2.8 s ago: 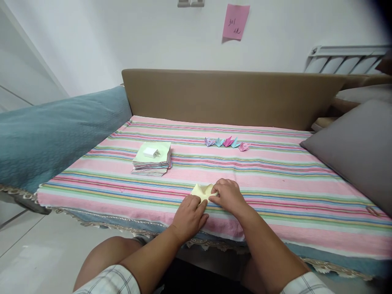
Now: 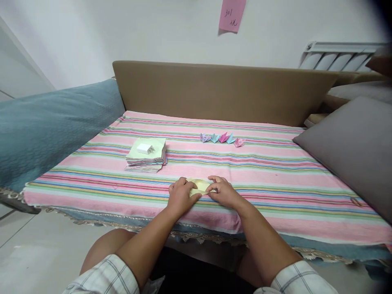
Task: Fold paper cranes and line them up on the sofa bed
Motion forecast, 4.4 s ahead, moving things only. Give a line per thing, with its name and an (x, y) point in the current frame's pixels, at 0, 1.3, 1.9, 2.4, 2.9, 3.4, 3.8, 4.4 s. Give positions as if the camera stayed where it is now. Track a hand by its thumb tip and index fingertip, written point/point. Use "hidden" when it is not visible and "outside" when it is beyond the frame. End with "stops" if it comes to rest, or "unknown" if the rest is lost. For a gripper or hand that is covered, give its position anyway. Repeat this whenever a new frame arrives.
left hand: (198, 194)/(196, 188) (197, 193)/(196, 188) (204, 213)/(205, 195) (205, 213)/(204, 196) (205, 212)/(206, 195) stops
right hand: (209, 194)/(205, 193) (205, 193)/(208, 195) (206, 193)/(209, 194) (209, 193)/(211, 195) (210, 194)/(212, 194) (214, 192)/(215, 194) (217, 193)/(215, 192) (214, 205)/(207, 194)

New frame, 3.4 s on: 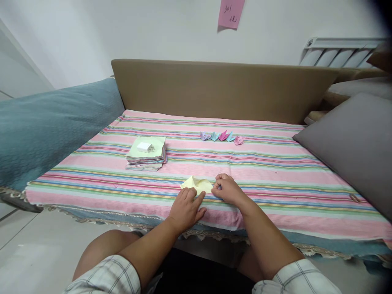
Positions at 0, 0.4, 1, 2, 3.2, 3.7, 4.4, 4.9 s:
left hand: (205, 209)/(206, 193) (205, 209)/(207, 193) (204, 208)/(207, 191) (203, 209)/(202, 191) (184, 191)/(187, 186) (187, 190)/(187, 188) (187, 189)/(184, 188) (186, 188)/(182, 186)
right hand: (214, 190)/(215, 192) (217, 191)/(215, 189) (214, 203)/(207, 192) (212, 199)/(201, 191) (204, 200)/(196, 195) stops

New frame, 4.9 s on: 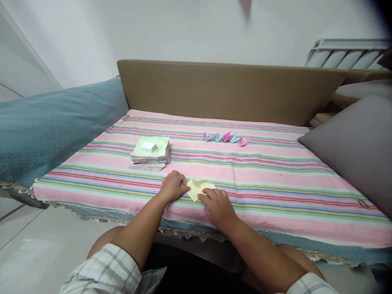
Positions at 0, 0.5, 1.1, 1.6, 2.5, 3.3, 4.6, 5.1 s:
left hand: (189, 188)/(185, 186) (177, 182)/(181, 179) (193, 206)/(205, 194) stops
right hand: (206, 201)/(198, 196) (205, 201)/(198, 196) (208, 201)/(205, 194) (213, 202)/(208, 193) (218, 196)/(217, 189) (214, 188)/(215, 192) (212, 196)/(210, 190) (210, 205)/(207, 193)

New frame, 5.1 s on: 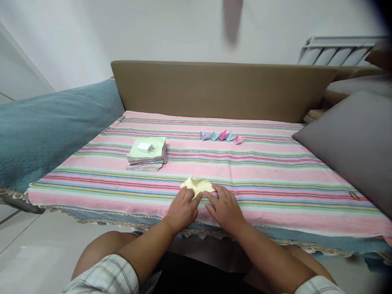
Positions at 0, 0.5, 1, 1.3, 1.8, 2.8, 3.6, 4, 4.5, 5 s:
right hand: (208, 203)/(205, 192) (212, 201)/(218, 193) (211, 186)/(213, 193) (211, 188)/(213, 193) (210, 188)/(210, 192) (212, 187)/(210, 184) (209, 191)/(205, 183) (209, 190)/(206, 187) (213, 192)/(206, 190) (214, 194)/(206, 191)

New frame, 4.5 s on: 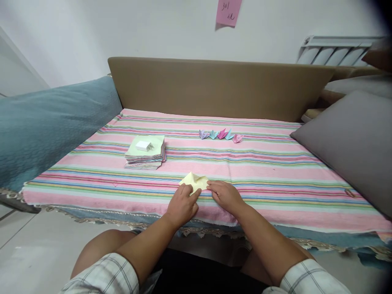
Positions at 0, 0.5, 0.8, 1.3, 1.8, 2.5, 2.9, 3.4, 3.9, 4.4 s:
right hand: (212, 191)/(205, 189) (213, 192)/(205, 190) (212, 194)/(203, 190) (217, 191)/(212, 188) (214, 189)/(211, 188) (208, 182)/(209, 186) (206, 183)/(208, 188) (207, 186)/(210, 189) (219, 189)/(212, 187) (207, 199)/(194, 190)

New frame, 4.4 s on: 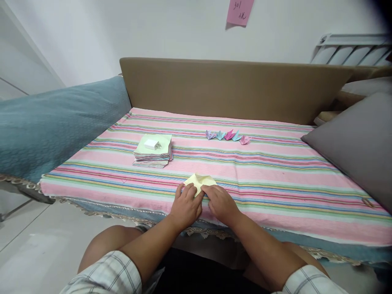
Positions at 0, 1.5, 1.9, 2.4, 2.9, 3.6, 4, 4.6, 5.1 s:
pale yellow origami paper: (200, 182) (201, 183) (203, 188) (200, 187) (199, 186) (201, 185) (202, 186) (204, 188) (206, 188)
left hand: (199, 202)/(205, 191) (199, 197)/(199, 192) (198, 191)/(197, 189) (198, 191)/(201, 181) (199, 190)/(198, 181) (195, 188)/(198, 180) (193, 186)/(199, 190) (198, 194)/(202, 191) (200, 192)/(196, 190)
right hand: (213, 199)/(200, 189) (213, 183)/(211, 177) (215, 184)/(209, 178) (209, 182)/(201, 179) (207, 181)/(202, 179) (210, 184)/(206, 179) (211, 190)/(207, 189) (209, 196)/(204, 193) (208, 189)/(207, 190)

